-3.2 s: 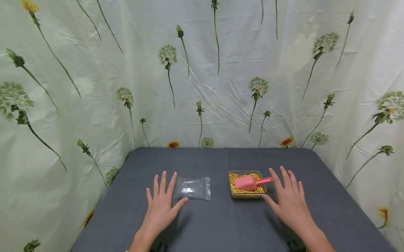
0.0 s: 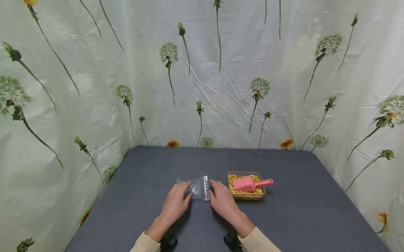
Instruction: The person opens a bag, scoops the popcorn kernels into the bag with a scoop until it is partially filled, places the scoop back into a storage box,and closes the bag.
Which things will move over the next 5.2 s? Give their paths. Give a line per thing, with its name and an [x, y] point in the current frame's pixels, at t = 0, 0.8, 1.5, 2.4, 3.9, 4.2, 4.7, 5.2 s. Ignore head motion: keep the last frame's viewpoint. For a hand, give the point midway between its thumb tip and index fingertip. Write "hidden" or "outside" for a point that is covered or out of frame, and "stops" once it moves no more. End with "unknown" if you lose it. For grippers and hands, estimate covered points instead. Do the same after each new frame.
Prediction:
small clear zip bag: [196, 188] [196, 191] [197, 193] [197, 194] [201, 196] [202, 196] stops
left hand: [190, 190] [187, 198] [186, 199] [189, 189] [199, 190] stops
right hand: [207, 187] [205, 190] [203, 193] [203, 193] [199, 197] [200, 197] [203, 198] [203, 197]

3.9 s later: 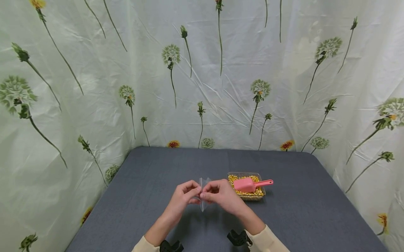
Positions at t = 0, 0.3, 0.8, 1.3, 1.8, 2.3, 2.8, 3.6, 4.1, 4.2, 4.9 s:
left hand: [200, 190] [200, 190] [203, 192] [201, 192] [201, 192] [200, 191] [191, 190] [187, 201] [187, 198] [189, 196] [206, 191]
right hand: [199, 197] [200, 197] [203, 198] [204, 196] [204, 196] [206, 195] [212, 191] [215, 194] [217, 193] [217, 192] [214, 191]

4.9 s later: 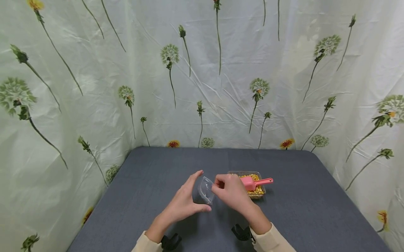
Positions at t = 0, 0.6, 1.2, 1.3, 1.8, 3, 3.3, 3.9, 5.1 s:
small clear zip bag: [205, 191] [204, 193] [202, 195] [201, 195] [199, 197] [199, 197] [199, 196] [198, 193] [195, 192]
right hand: [214, 190] [211, 190] [207, 190] [207, 190] [203, 192] [209, 193] [214, 192] [227, 187] [254, 179]

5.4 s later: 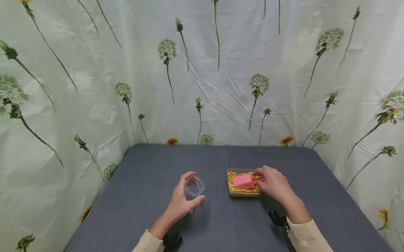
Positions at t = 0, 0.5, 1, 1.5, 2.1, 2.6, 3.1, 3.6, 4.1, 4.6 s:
pink plastic scoop: [246, 181] [246, 181] [245, 181] [250, 175] [260, 175] [260, 177] [255, 180] [258, 177] [257, 174] [258, 171]
right hand: [254, 180] [255, 183] [255, 184] [259, 180] [268, 173] [267, 175] [258, 180] [264, 177] [264, 174] [264, 172]

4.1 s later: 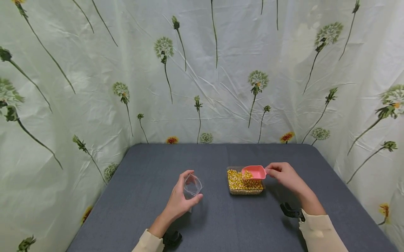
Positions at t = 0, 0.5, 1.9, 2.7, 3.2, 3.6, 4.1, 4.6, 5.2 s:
small clear zip bag: [192, 190] [193, 191] [201, 196] [200, 200] [196, 202] [195, 203] [197, 201] stops
pink plastic scoop: [256, 172] [255, 170] [231, 180] [214, 192] [210, 194] [208, 193] [208, 193] [209, 192] [209, 189]
left hand: [195, 185] [197, 185] [207, 192] stops
right hand: [264, 172] [264, 170] [239, 179] [223, 189] [217, 191] stops

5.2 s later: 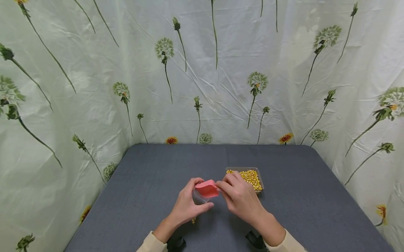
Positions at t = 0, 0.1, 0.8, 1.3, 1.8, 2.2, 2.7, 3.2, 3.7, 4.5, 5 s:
pink plastic scoop: [208, 189] [208, 188] [221, 177] [234, 176] [251, 176] [258, 174] [254, 179] [254, 179] [255, 177] [257, 173] [251, 171]
right hand: [215, 190] [216, 189] [229, 178] [242, 177] [258, 177] [265, 175] [259, 178] [261, 179] [263, 180] [265, 176] [260, 173]

